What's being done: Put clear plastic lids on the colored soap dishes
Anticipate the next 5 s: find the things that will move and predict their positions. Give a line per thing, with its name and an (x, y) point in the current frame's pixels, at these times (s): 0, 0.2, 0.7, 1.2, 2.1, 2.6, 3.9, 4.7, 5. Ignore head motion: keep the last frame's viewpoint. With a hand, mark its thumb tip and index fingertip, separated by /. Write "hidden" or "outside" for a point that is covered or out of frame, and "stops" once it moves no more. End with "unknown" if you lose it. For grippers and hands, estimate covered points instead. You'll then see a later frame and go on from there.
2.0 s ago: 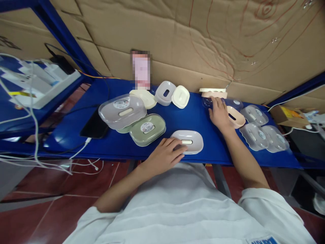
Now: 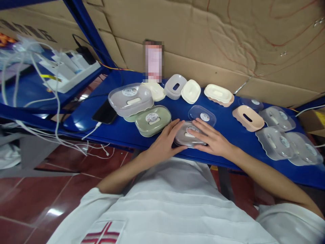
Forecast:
lavender soap dish: (189, 136) (190, 137) (191, 137) (192, 136) (198, 118) stops
clear plastic lid: (190, 133) (190, 134) (191, 133) (193, 133) (199, 115) stops
clear plastic lid: (202, 116) (202, 116) (202, 116) (202, 116) (202, 116) (202, 116) (202, 116) (201, 99) (196, 92)
lavender soap dish: (175, 87) (175, 87) (175, 87) (172, 86) (217, 130) (186, 142) (194, 137) (193, 141) (193, 141)
cream soap dish tray: (191, 91) (191, 91) (191, 91) (191, 91) (191, 91) (198, 92) (199, 148) hidden hidden
left hand: (186, 147)/(185, 121) (186, 148)/(186, 123) (185, 147)/(187, 125) (183, 146)/(192, 135) (188, 136)/(200, 121) (182, 155)/(187, 146) (191, 148)/(196, 142) (185, 153)/(193, 148) (183, 151)/(191, 147)
right hand: (194, 147)/(188, 132) (195, 149)/(191, 133) (196, 151)/(190, 137) (170, 97)/(165, 83) (229, 152)/(224, 144) (203, 99)/(201, 96) (203, 156)/(199, 140) (201, 105)/(195, 92) (200, 100)/(198, 85)

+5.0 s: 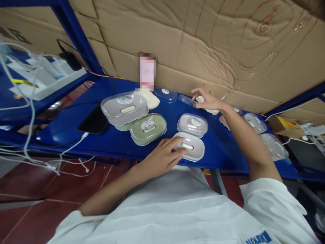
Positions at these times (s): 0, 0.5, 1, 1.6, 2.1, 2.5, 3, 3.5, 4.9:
lavender soap dish: (192, 126) (192, 126) (192, 126) (192, 126) (190, 116) (190, 106) (194, 104) stops
clear plastic lid: (193, 124) (193, 124) (193, 124) (193, 124) (190, 113) (190, 102) (194, 102) stops
clear plastic lid: (188, 101) (184, 100) (191, 147) (187, 147) (191, 144) (191, 144) (190, 144) (185, 118) (183, 115)
lavender soap dish: (188, 146) (188, 147) (191, 151) (187, 150) (190, 147) (190, 146) (190, 146) (184, 120) (183, 118)
cream soap dish tray: (149, 100) (149, 100) (149, 100) (149, 100) (149, 100) (149, 100) (152, 100) (219, 132) (183, 139)
cream soap dish tray: (206, 104) (206, 104) (206, 104) (206, 104) (206, 104) (206, 104) (206, 104) (206, 104) (210, 124)
left hand: (180, 157)/(187, 152) (180, 156)/(188, 151) (183, 159)/(183, 132) (182, 158)/(183, 135) (181, 155)/(187, 142) (181, 155)/(186, 142) (180, 155)/(185, 141) (174, 133)/(185, 119) (172, 149)/(181, 145)
right hand: (192, 108)/(189, 95) (183, 109)/(181, 94) (198, 162)/(196, 142) (185, 162)/(183, 144) (189, 121)/(183, 111) (167, 103)/(167, 90) (159, 107)/(160, 108) (237, 136)/(233, 135) (209, 114)/(206, 111)

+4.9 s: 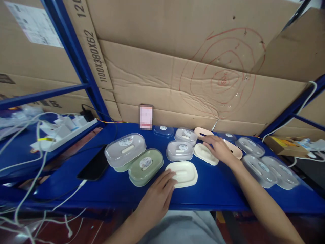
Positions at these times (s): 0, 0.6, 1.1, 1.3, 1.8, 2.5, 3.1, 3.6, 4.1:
cream soap dish tray: (181, 174) (183, 181) (181, 179) hidden hidden hidden hidden hidden hidden
cream soap dish tray: (206, 154) (205, 157) (205, 157) (205, 157) (205, 157) (205, 157) (205, 157) (205, 157) (197, 156)
peach soap dish: (204, 134) (196, 161) (179, 178) (182, 181) (181, 183) (184, 182) (181, 170) (175, 152) (166, 148)
clear plastic lid: (164, 131) (164, 131) (164, 131) (164, 131) (163, 131) (184, 177) (181, 166) (174, 149) (166, 145)
left hand: (171, 188)/(180, 182) (174, 192)/(178, 175) (179, 192)/(182, 186) (179, 194)/(183, 188) (178, 194)/(183, 188) (178, 194)/(178, 171) (177, 192)/(180, 174) (179, 195)/(182, 183) (179, 196)/(183, 181)
right hand: (204, 144)/(201, 141) (206, 176)/(203, 169) (192, 192)/(181, 181) (174, 145)/(169, 138) (166, 135)/(166, 126) (193, 197)/(186, 174) (191, 179)/(185, 162) (178, 158)/(177, 147) (197, 161)/(196, 153)

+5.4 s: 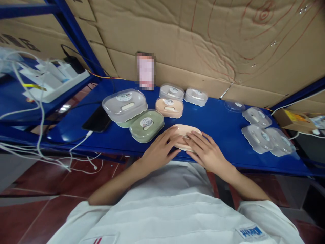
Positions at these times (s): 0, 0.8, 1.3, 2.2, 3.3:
clear plastic lid: (235, 106) (235, 106) (235, 106) (204, 116) (183, 132)
left hand: (179, 150)/(183, 137) (178, 149)/(185, 138) (178, 149)/(185, 137) (177, 149)/(183, 140) (176, 145)/(176, 127)
right hand: (187, 152)/(183, 140) (195, 143)/(189, 134) (197, 141)/(192, 129) (206, 125)/(205, 110) (188, 147)/(180, 132)

